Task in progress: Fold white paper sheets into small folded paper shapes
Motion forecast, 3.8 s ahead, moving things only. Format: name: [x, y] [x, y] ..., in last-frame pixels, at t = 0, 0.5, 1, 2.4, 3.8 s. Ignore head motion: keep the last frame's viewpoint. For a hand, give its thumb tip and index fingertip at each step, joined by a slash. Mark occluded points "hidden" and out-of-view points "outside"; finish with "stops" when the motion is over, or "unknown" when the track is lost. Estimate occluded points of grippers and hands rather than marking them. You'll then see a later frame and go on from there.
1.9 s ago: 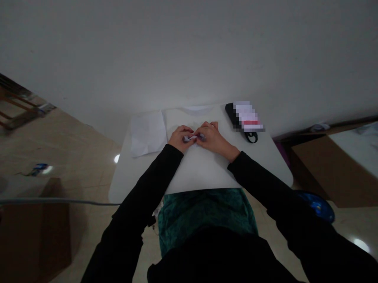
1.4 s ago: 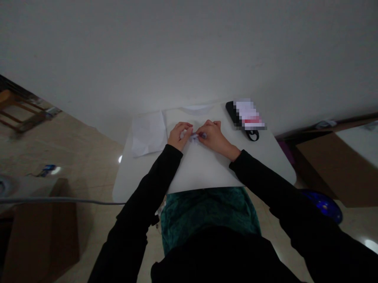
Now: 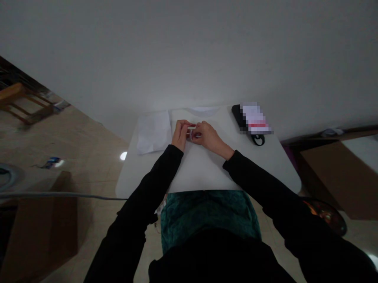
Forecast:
small folded white paper shape: [191, 133] [190, 140] [188, 137] [199, 134] [192, 136]
left hand: [186, 125]/[192, 126] [174, 122]/[195, 125] [173, 122]/[192, 124] [198, 129]/[198, 122] [189, 119]/[197, 123]
right hand: [193, 138]/[193, 141] [184, 138]/[185, 141] [184, 139]/[188, 141] [197, 127]/[197, 128] [192, 124]/[189, 125]

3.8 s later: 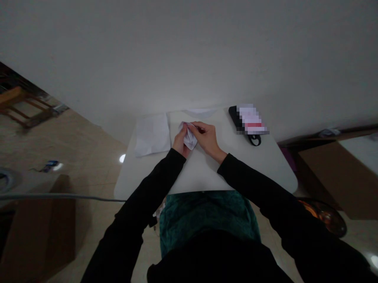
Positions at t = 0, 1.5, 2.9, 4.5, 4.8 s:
small folded white paper shape: [190, 138] [190, 132] [191, 125] stops
right hand: [188, 126]/[186, 127] [191, 132]/[193, 136] [191, 132]/[188, 134] [193, 126]/[196, 124] [193, 126]/[198, 125]

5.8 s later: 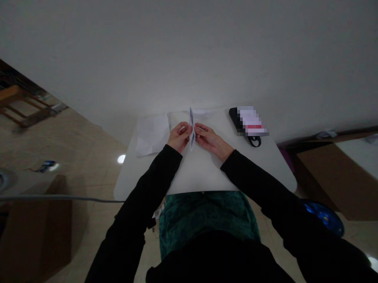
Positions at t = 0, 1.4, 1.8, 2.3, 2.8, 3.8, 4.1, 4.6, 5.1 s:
small folded white paper shape: [192, 129] [186, 135] [193, 126] [194, 122] [193, 122] [198, 121] [201, 130] [203, 129] [197, 123]
left hand: [195, 126]/[189, 126] [188, 125]/[191, 127] [192, 122]/[197, 128] [190, 123]/[194, 126] [190, 125]/[195, 123] [186, 120]/[186, 126] [189, 127]/[193, 127] [194, 135]/[196, 131] [189, 130]/[190, 131]
right hand: [192, 128]/[195, 126] [189, 129]/[191, 132] [194, 123]/[196, 127] [192, 129]/[194, 131] [192, 131]/[193, 130] [200, 128]/[206, 119] [208, 131]/[208, 125] [210, 135]/[211, 133] [207, 123]/[206, 119]

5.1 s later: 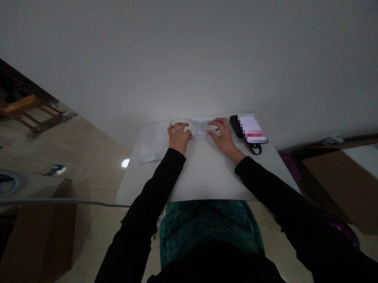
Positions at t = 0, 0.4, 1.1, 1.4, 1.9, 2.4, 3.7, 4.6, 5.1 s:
small folded white paper shape: [198, 130] [190, 123] [191, 118] [190, 117] [187, 119] stops
small folded white paper shape: [201, 119] [203, 118] [213, 115] stops
white paper sheet: [154, 142] [154, 142] [154, 142] [154, 142] [154, 142] [156, 139] [157, 140] [183, 135] [188, 132]
left hand: [190, 138]/[192, 138] [181, 131]/[184, 133] [185, 124]/[188, 126] [178, 121]/[181, 117] [173, 135]/[160, 132] [168, 131]/[155, 133] [151, 126]/[144, 122] [174, 118]/[171, 122] [191, 140]/[181, 126]
right hand: [209, 131]/[207, 126] [207, 121]/[203, 122] [218, 119]/[215, 123] [213, 124]/[209, 119] [205, 139]/[199, 138] [204, 139]/[199, 139] [203, 141]/[199, 142] [203, 141]/[201, 125] [201, 149]/[195, 144]

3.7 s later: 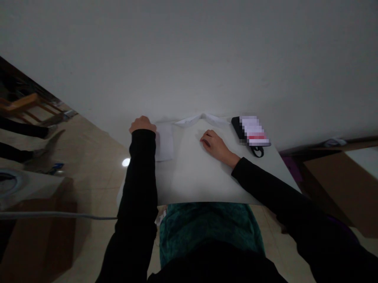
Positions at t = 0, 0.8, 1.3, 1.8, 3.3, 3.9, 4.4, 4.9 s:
white paper sheet: [158, 141] [186, 137] [191, 134] [191, 127] [192, 154] [199, 157] [205, 159] [210, 154]
left hand: [152, 126]/[145, 122] [175, 119]/[173, 123] [192, 141]/[183, 126] [191, 138]/[185, 125] [190, 154]/[194, 151] [201, 142]/[196, 142] [205, 144]/[197, 142] [204, 143]/[201, 143]
right hand: [205, 142]/[200, 143] [204, 142]/[203, 126] [202, 150]/[197, 145] [207, 140]/[203, 138] [204, 147]/[207, 151] [204, 141]/[206, 145] [202, 142]/[206, 147] [206, 138]/[211, 144]

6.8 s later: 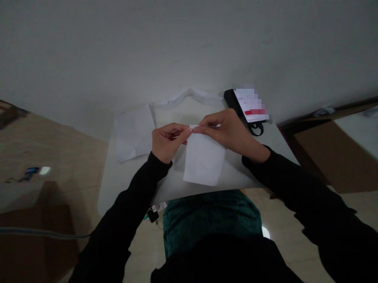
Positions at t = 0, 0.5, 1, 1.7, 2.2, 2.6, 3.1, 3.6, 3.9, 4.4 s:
white paper sheet: [204, 156] [207, 124] [210, 117] [205, 124] [203, 127] [202, 128] [201, 142] [191, 132] [192, 132] [188, 134]
left hand: [192, 129]/[188, 131] [191, 134]/[179, 126] [190, 134]/[180, 125] [186, 128]/[179, 133] [187, 130]/[179, 123] [186, 130]/[185, 126] [203, 126]/[196, 133] [182, 120]/[181, 129] [192, 127]/[183, 135] [190, 130]/[182, 135]
right hand: [191, 130]/[198, 136] [221, 89]/[222, 98] [231, 83]/[229, 90] [218, 95]/[216, 101] [218, 97]/[215, 102] [218, 97]/[214, 102] [201, 115]/[201, 121] [191, 126]/[195, 130] [194, 120]/[204, 131] [204, 107]/[202, 117]

